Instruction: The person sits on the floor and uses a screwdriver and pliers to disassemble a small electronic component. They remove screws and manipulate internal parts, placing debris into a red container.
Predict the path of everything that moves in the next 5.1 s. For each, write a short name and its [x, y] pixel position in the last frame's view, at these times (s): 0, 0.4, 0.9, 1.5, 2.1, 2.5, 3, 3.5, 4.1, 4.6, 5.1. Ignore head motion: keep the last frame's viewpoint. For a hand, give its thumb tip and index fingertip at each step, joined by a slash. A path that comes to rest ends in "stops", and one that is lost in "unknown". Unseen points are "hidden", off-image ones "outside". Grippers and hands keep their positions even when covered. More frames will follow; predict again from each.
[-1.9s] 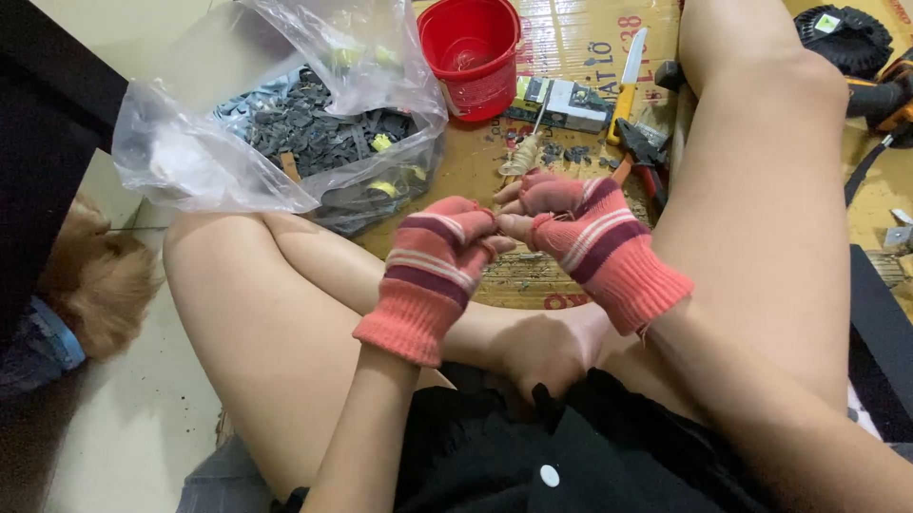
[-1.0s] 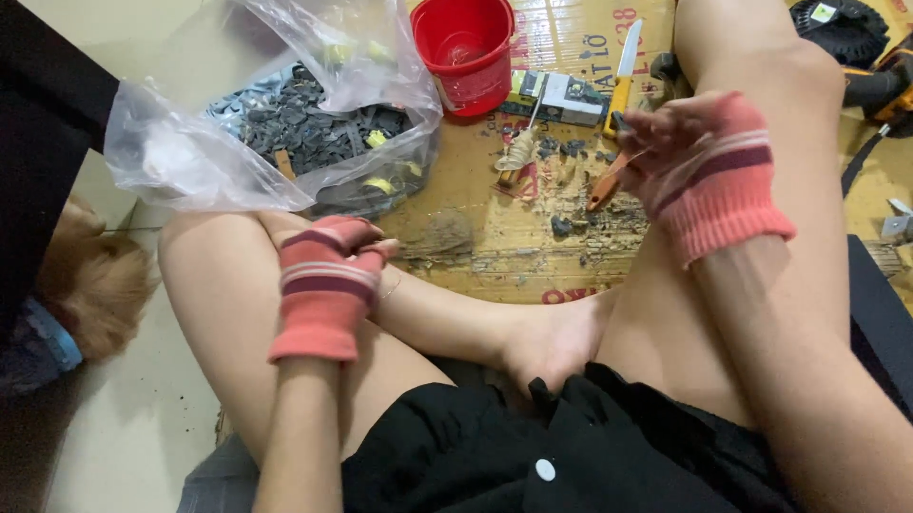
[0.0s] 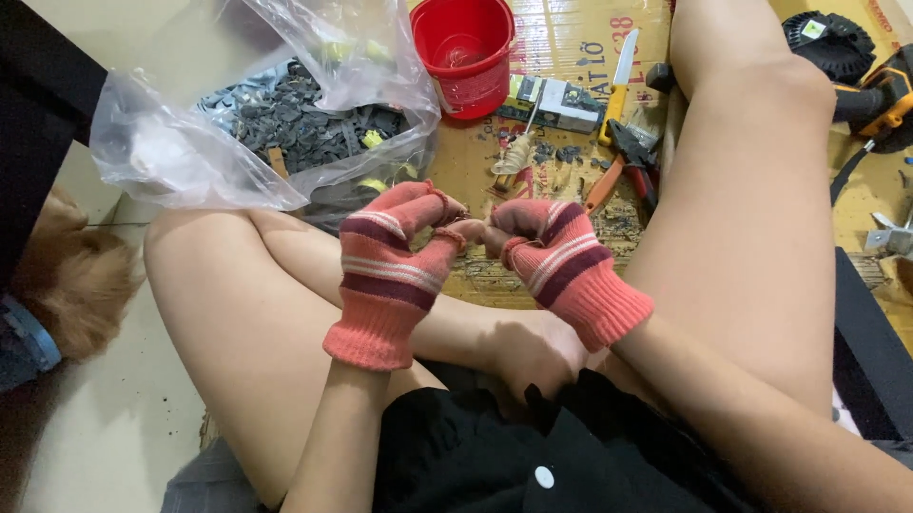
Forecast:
thin copper wire: [471, 219] [475, 216] [476, 233] [420, 248] [464, 219] [474, 213] [473, 217] [492, 212] [506, 231] [480, 238] [420, 244]
left hand: [470, 227]/[469, 226] [484, 223]/[484, 225] [474, 248]/[476, 240] [415, 251]/[412, 243] [477, 227]/[475, 225] [477, 219]/[475, 216] [483, 228]/[479, 217] [502, 230]/[502, 221] [499, 253]/[509, 240] [467, 247]/[467, 242] [409, 247]/[413, 249]
right hand: [483, 231]/[489, 250] [490, 217]/[483, 202] [495, 191]/[490, 210] [603, 150]/[642, 66] [482, 231]/[487, 248] [494, 219]/[493, 233] [489, 234]/[494, 237] [506, 195]/[511, 192] [539, 160]/[491, 182] [507, 218]/[506, 223] [540, 173]/[538, 172]

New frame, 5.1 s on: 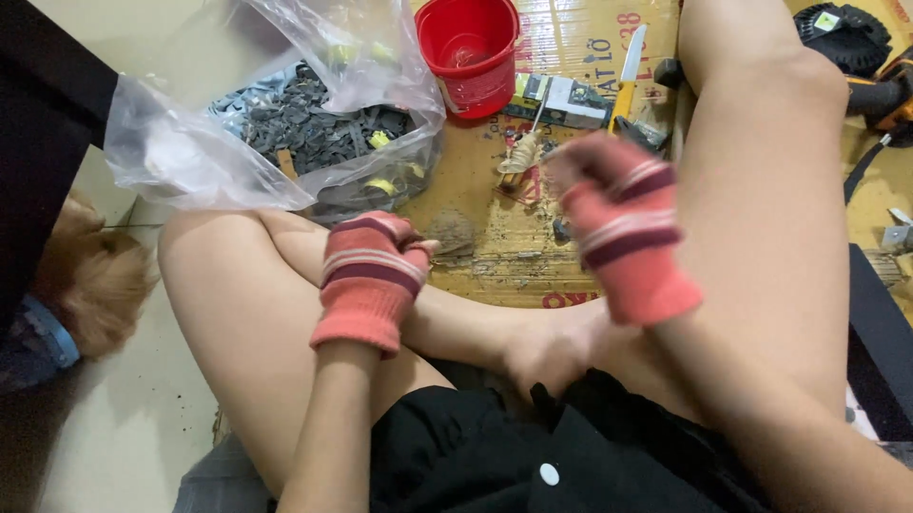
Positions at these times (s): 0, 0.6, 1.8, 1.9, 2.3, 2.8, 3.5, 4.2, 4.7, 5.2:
thin copper wire: [431, 242] [478, 222] [491, 213] [491, 212] [491, 234] [489, 228] [303, 146] [554, 122] [473, 136] [535, 164]
left hand: [419, 245]/[424, 247] [482, 228]/[476, 222] [518, 231]/[513, 207] [512, 230]/[506, 210] [487, 242]/[490, 243] [496, 242]/[501, 229] [311, 156]/[300, 149] [545, 135]/[569, 153] [476, 138]/[489, 158] [520, 159]/[540, 179]
right hand: [550, 170]/[547, 169] [500, 229]/[512, 247] [504, 219]/[511, 232] [503, 218]/[508, 223] [502, 236]/[500, 243] [500, 206]/[489, 206] [705, 101]/[710, 127] [628, 104]/[590, 112] [601, 178]/[624, 184] [616, 74]/[585, 151]

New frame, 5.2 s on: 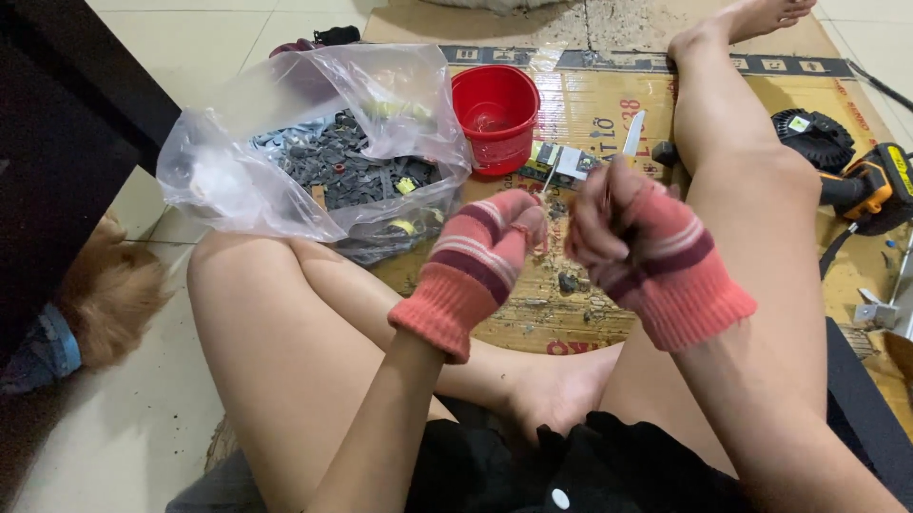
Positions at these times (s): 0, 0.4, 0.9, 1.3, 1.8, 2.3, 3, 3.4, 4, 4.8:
thin copper wire: [544, 217] [545, 225] [572, 226] [542, 230] [550, 224] [491, 213] [500, 157] [482, 133] stops
left hand: [530, 211]/[545, 229] [539, 227]/[542, 233] [555, 218]/[572, 222] [532, 245]/[542, 232] [551, 229]/[544, 227] [494, 206]/[480, 209] [521, 168]/[518, 156] [560, 178]/[555, 166] [514, 221]/[516, 212] [496, 271]/[493, 263]
right hand: [620, 151]/[593, 209] [557, 211]/[547, 244] [597, 172]/[568, 171] [554, 216]/[552, 245] [569, 191]/[547, 232] [608, 232]/[604, 254] [691, 164]/[694, 156] [692, 154]/[676, 146] [746, 142]/[688, 123] [572, 335]/[562, 329]

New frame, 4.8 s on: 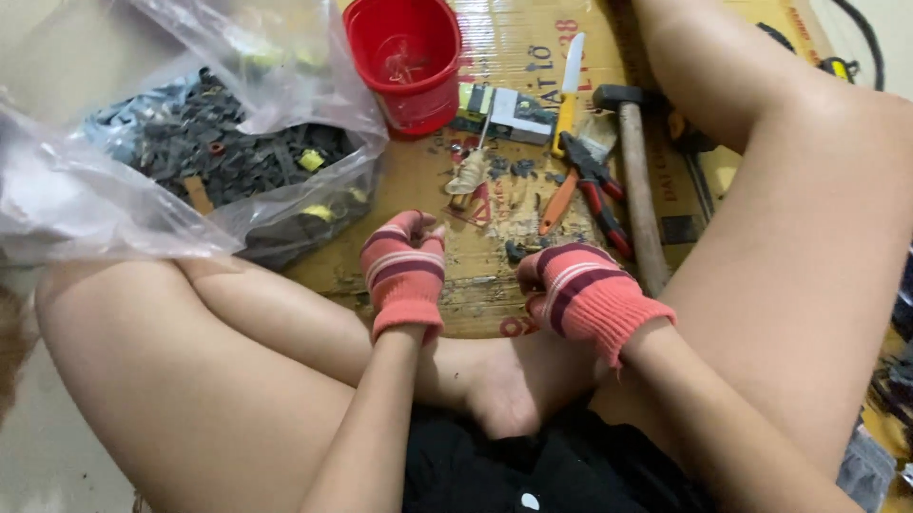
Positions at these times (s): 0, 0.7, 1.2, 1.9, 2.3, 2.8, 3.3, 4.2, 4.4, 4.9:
red plastic container: [405, 60] [405, 60] [405, 60] [444, 15] [486, 27] [486, 27] [431, 63] [423, 94] stops
green circuit board with yellow transformer: [505, 114] [505, 114] [473, 111] [548, 18] [435, 244] [446, 259] [457, 249] [482, 240] stops
flat screwdriver with wrapped handle: [472, 165] [467, 149] [516, 104] [597, 28] [472, 223] [441, 151] [459, 84] [522, 261] [515, 264] [509, 257]
left hand: [439, 231]/[434, 220] [425, 234]/[433, 235] [414, 241]/[422, 238] [408, 242]/[412, 234] [350, 259]/[314, 229] [409, 272]/[389, 242] [471, 288]/[431, 253] [514, 274]/[462, 231] [518, 275]/[467, 235] [520, 276]/[474, 244]
right hand: [531, 302]/[519, 292] [446, 159]/[486, 168] [481, 142]/[493, 87] [563, 81]/[575, 51] [498, 254]/[472, 213] [443, 192]/[431, 146] [460, 108]/[453, 88] [537, 294]/[527, 265] [535, 292]/[524, 269] [540, 292]/[519, 268]

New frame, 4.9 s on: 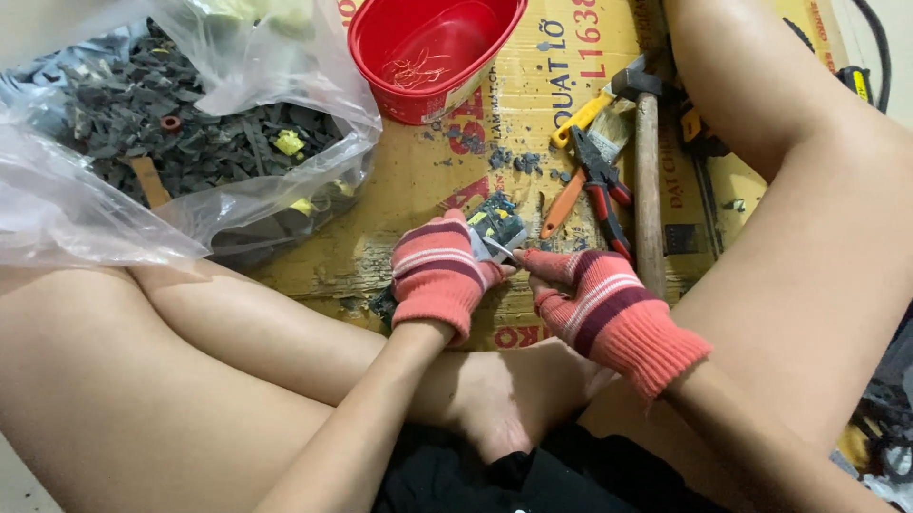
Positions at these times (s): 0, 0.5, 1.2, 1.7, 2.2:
green circuit board with yellow transformer: [488, 232] [470, 222] [482, 223] stops
flat screwdriver with wrapped handle: [519, 261] [494, 246] [532, 255] [511, 246] [513, 249]
left hand: [521, 274]/[470, 229] [515, 268]/[467, 238] [497, 267]/[489, 184] [502, 262]/[457, 233] [507, 262]/[460, 234]
right hand: [540, 292]/[517, 261] [502, 266]/[493, 269] [542, 277]/[534, 249] [526, 280]/[507, 256] [526, 271]/[505, 268]

